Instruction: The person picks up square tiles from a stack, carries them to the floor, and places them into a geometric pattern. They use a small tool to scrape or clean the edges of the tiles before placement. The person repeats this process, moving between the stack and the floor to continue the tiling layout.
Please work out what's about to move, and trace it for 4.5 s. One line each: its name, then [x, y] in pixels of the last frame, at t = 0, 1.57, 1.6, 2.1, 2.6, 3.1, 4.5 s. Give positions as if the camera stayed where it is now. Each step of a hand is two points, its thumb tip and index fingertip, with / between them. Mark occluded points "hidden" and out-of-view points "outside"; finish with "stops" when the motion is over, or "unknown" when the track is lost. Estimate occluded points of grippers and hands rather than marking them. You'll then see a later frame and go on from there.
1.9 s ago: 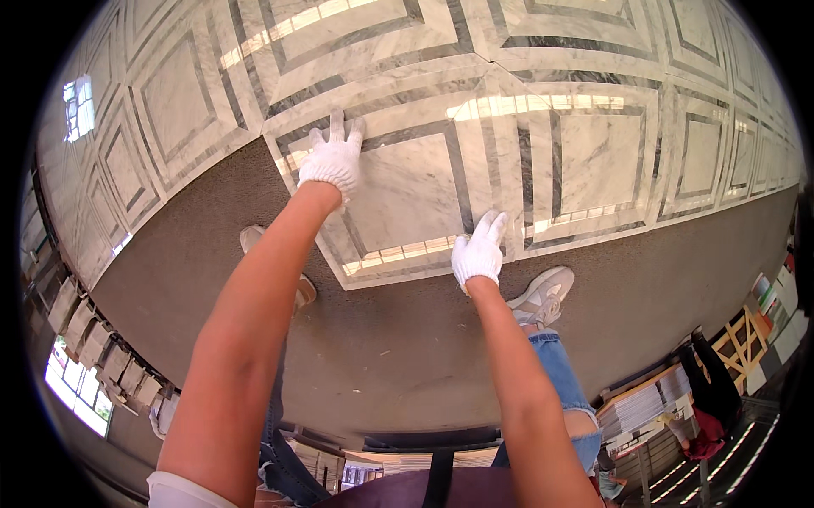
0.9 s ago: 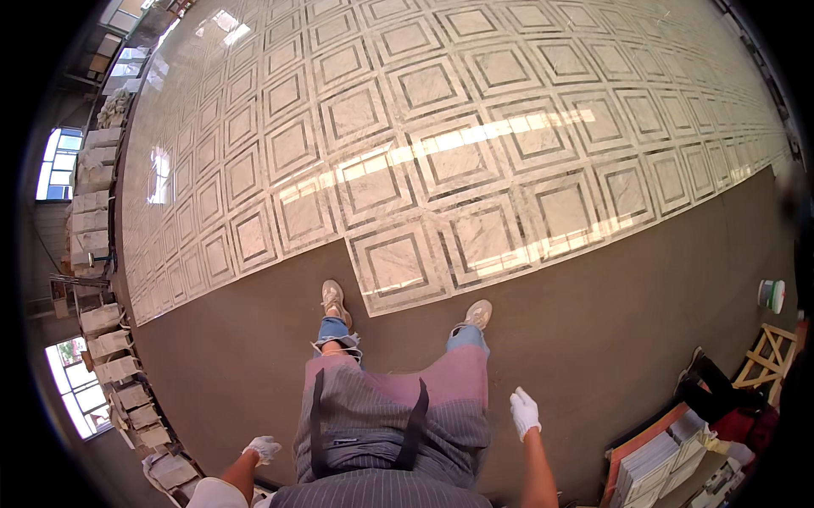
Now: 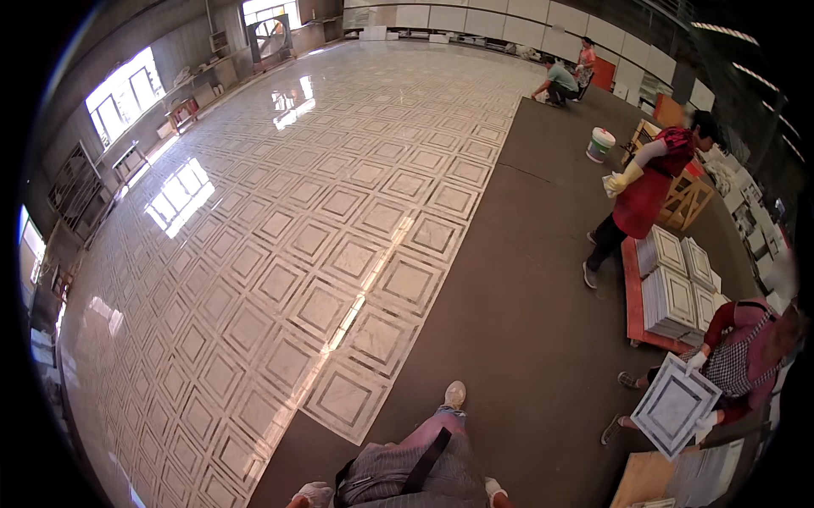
left hand: [328, 486]/[330, 480] [528, 230]/[523, 233] [542, 229]/[537, 232] [556, 214]/[552, 217] [573, 186]/[569, 185] [652, 206]/[648, 207] [654, 234]/[649, 231]
right hand: [479, 478]/[475, 479] [578, 352]/[574, 355] [580, 351]/[577, 354] [623, 305]/[622, 309] [633, 267]/[629, 272] [661, 255]/[653, 257] [657, 262]/[656, 273]

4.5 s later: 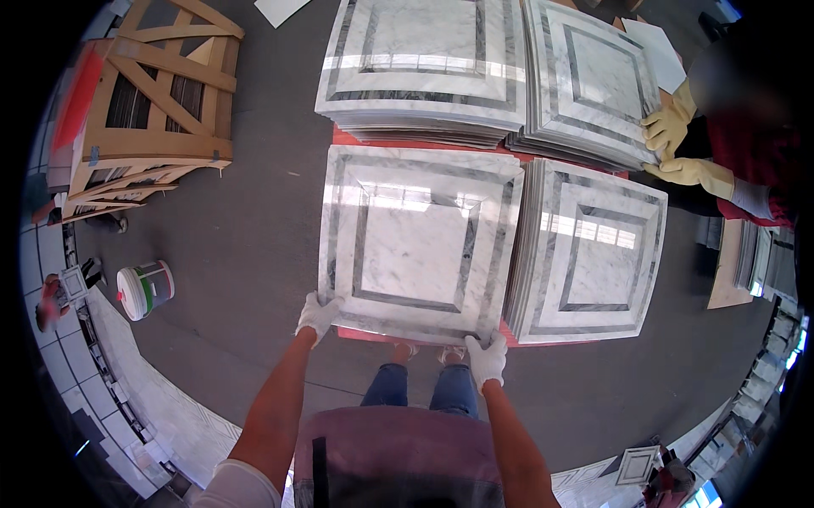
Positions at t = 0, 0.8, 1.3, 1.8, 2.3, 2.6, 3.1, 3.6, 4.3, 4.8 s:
marble tile with gray square borders: [417, 246] [428, 334] [417, 285] [419, 237] [432, 210] [429, 211] [219, 225] [425, 221] [388, 283] [436, 293]
white square separator sheet: hidden hidden hidden [481, 235] [416, 325] [523, 427] hidden hidden outside outside
left hand: [340, 301]/[321, 297] [282, 348]/[291, 366] [388, 322]/[340, 220] [404, 270]/[340, 165] [355, 206]/[335, 181] [336, 197]/[336, 193] [336, 201]/[339, 195] [338, 214]/[339, 205] [185, 190]/[193, 178] [294, 245]/[316, 252]
right hand: [468, 339]/[496, 331] [577, 365]/[563, 348] [662, 227]/[608, 213] [652, 227]/[632, 192] [550, 375]/[549, 340] [641, 503]/[653, 448] unknown

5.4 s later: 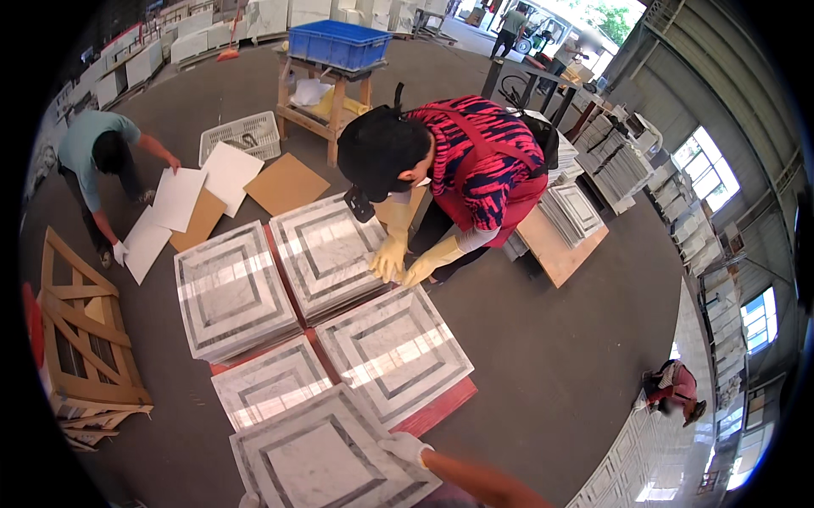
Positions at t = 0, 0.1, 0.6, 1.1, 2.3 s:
marble tile with gray square borders: [331, 460] [335, 470] outside outside [660, 450]
left hand: [260, 499]/[266, 495] outside/[268, 506] outside outside [652, 419]/[648, 409]
right hand: [377, 442]/[380, 445] [394, 455]/[398, 456] outside/[495, 507] outside [660, 489]/[651, 493]

